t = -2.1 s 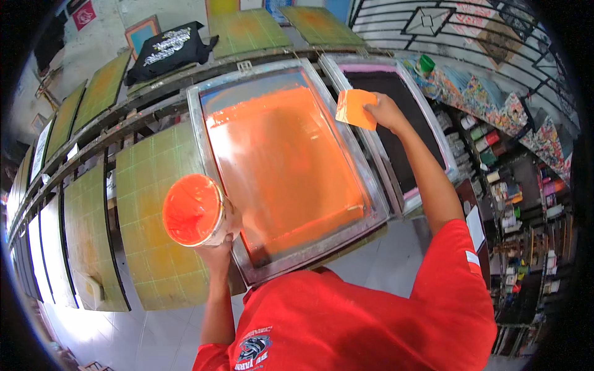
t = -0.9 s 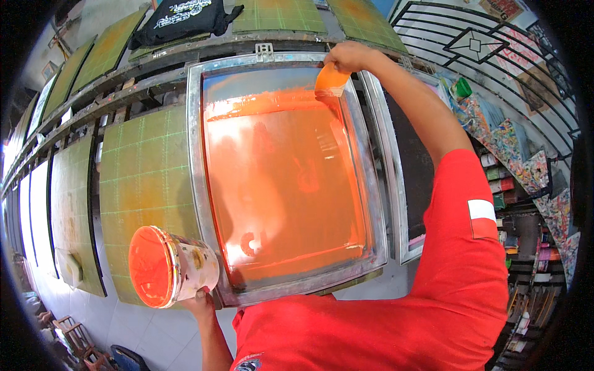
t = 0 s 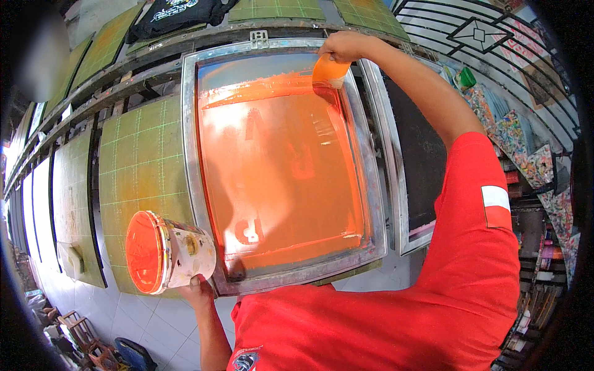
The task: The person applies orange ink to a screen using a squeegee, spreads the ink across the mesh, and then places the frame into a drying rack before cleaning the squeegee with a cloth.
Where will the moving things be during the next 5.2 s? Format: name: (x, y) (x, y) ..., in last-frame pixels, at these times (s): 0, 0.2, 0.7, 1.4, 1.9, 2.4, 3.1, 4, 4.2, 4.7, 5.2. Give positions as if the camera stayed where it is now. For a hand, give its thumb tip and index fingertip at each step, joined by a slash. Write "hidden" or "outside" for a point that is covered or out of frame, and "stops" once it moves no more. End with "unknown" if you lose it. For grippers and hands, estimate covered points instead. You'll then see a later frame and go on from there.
white tub of orange ink: (171, 253) (171, 254) (170, 256) (168, 255) (201, 245) (298, 234) (283, 246) (258, 242) (221, 236) (166, 256) (149, 268)
orange plastic scraper: (330, 71) (330, 82) (340, 127) (349, 202) (355, 233) (381, 251) (362, 247) (368, 228) (378, 229) (369, 230) (319, 241)
left hand: (192, 278)/(173, 259) (193, 280)/(173, 260) (190, 278)/(171, 261) (184, 279)/(170, 261) (227, 277)/(202, 250) (295, 262)/(277, 225) (292, 277)/(263, 235) (270, 273)/(233, 234) (238, 268)/(210, 239) (197, 290)/(177, 262) (180, 298)/(162, 272)
right hand: (335, 58)/(331, 56) (336, 65)/(328, 65) (347, 111)/(346, 109) (362, 189)/(356, 190) (376, 235)/(376, 226) (396, 269)/(401, 259) (388, 276)/(389, 268) (387, 235)/(385, 227) (394, 233)/(396, 223) (382, 226)/(383, 217) (335, 236)/(333, 223)

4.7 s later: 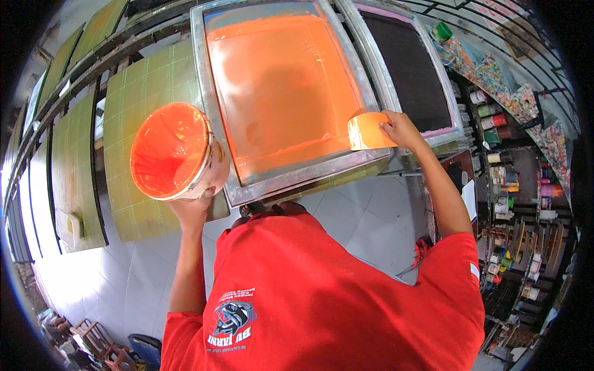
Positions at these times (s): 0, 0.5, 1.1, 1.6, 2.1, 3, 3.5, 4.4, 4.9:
white tub of orange ink: (179, 154) (159, 174) (146, 191) (146, 194) (162, 179) (176, 151) (171, 165) (172, 184) (167, 185)
orange plastic scraper: (371, 131) (328, 139) (264, 152) (260, 151) (251, 111) (233, 109) (351, 59) (334, 17) (294, 25)
left hand: (211, 186)/(189, 167) (191, 202)/(171, 183) (178, 217)/(157, 197) (174, 220)/(155, 200) (193, 199)/(167, 186) (211, 178)/(158, 159) (204, 193)/(170, 175) (203, 198)/(176, 198) (201, 196)/(174, 194)
right hand: (382, 124)/(381, 118) (342, 130)/(338, 121) (279, 141)/(278, 132) (269, 143)/(265, 136) (279, 113)/(276, 104) (288, 122)/(268, 110) (368, 59)/(367, 55) (340, 8)/(341, 5) (304, 14)/(305, 13)

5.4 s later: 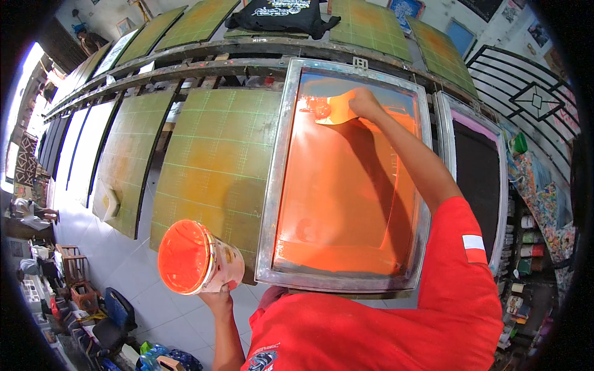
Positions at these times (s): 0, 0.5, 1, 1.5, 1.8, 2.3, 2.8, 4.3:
white tub of orange ink: (200, 259) (193, 268) (222, 225) (319, 133) (331, 144) (304, 165) (311, 179) (323, 212)
orange plastic scraper: (336, 109) (315, 108) (321, 108) (386, 99) (388, 144) (404, 171) (442, 161) (417, 259)
left hand: (226, 286)/(198, 265) (220, 292)/(191, 274) (249, 254)/(216, 232) (331, 173)/(299, 136) (342, 188)/(308, 140) (317, 228)/(277, 158) (323, 241)/(282, 170) (324, 244)/(302, 212)
right hand: (352, 101)/(348, 98) (326, 103)/(326, 98) (336, 104)/(332, 100) (425, 115)/(419, 92) (438, 192)/(433, 172) (452, 230)/(450, 217) (472, 212)/(474, 195) (421, 259)/(419, 249)

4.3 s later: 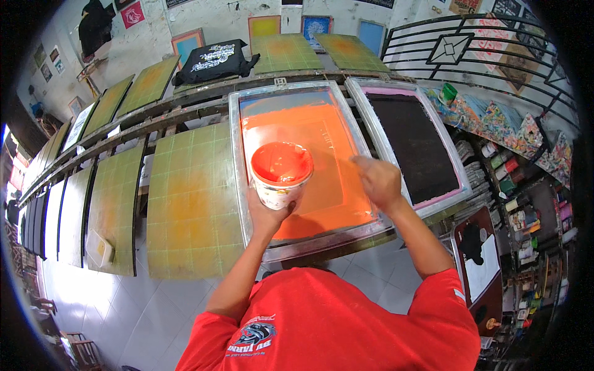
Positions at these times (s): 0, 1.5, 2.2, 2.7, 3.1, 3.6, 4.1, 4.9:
white tub of orange ink: (281, 174) (214, 215) (202, 229) (203, 230) (203, 237) (204, 242) (210, 231) (218, 192)
orange plastic scraper: (359, 169) (310, 108) (257, 123) (257, 126) (256, 131) (257, 139) (262, 134) (264, 164)
left hand: (292, 200)/(266, 180) (243, 231)/(212, 231) (229, 245)/(198, 245) (231, 248)/(197, 246) (230, 256)/(196, 253) (231, 262)/(198, 258) (240, 249)/(205, 244) (244, 226)/(198, 201)
right hand: (363, 168)/(355, 160) (316, 99)/(317, 96) (264, 115)/(264, 111) (265, 120)/(264, 116) (264, 124)/(263, 121) (265, 131)/(263, 127) (278, 128)/(274, 122) (314, 170)/(297, 165)

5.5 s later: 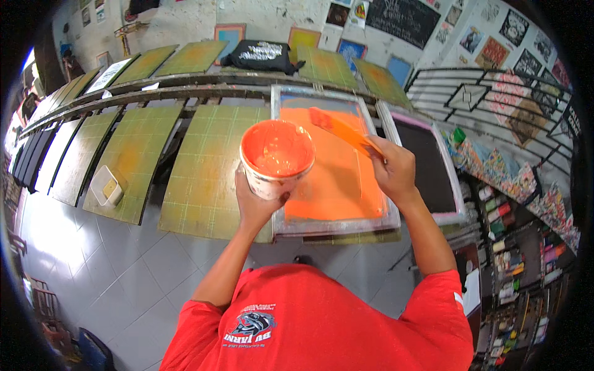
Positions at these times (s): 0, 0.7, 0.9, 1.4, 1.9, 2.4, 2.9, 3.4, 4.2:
white tub of orange ink: (277, 159) (244, 182) (244, 185) (250, 180) (254, 168) (239, 163) (235, 154) (236, 153) (225, 149)
orange plastic scraper: (343, 132) (399, 204) (392, 217) (380, 222) (387, 226) (390, 219) (385, 223) (379, 201) (362, 158)
left hand: (288, 190)/(255, 158) (254, 209)/(229, 192) (254, 209)/(229, 195) (256, 207)/(239, 189) (256, 191)/(237, 176) (233, 183)/(224, 169) (227, 169)/(221, 158) (230, 168)/(220, 159) (221, 163)/(210, 155)
right hand: (371, 150)/(368, 135) (410, 200)/(411, 196) (403, 215)/(402, 214) (390, 224)/(390, 221) (399, 228)/(397, 227) (402, 216)/(399, 218) (398, 226)/(396, 226) (390, 202)/(389, 203) (372, 155)/(373, 160)

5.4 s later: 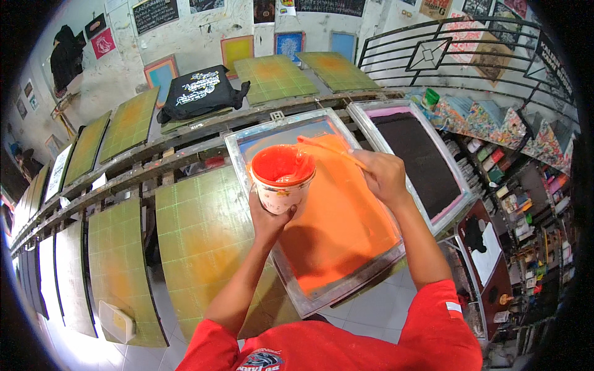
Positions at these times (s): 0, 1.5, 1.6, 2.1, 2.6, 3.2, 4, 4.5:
white tub of orange ink: (282, 178) (230, 255) (229, 256) (225, 267) (218, 268) (220, 269) (210, 274) (208, 277)
orange plastic scraper: (329, 151) (401, 228) (399, 223) (389, 221) (348, 254) (313, 271) (307, 258) (306, 250)
left hand: (295, 206)/(268, 183) (240, 295)/(220, 261) (243, 296)/(224, 267) (242, 305)/(211, 273) (236, 305)/(211, 280) (232, 301)/(207, 274) (223, 305)/(198, 280) (218, 308)/(198, 285)
right hand: (362, 166)/(352, 153) (410, 230)/(413, 221) (408, 223)/(410, 214) (396, 213)/(395, 208) (359, 246)/(359, 236) (323, 263)/(320, 255) (315, 249)/(312, 240) (315, 243)/(312, 232)

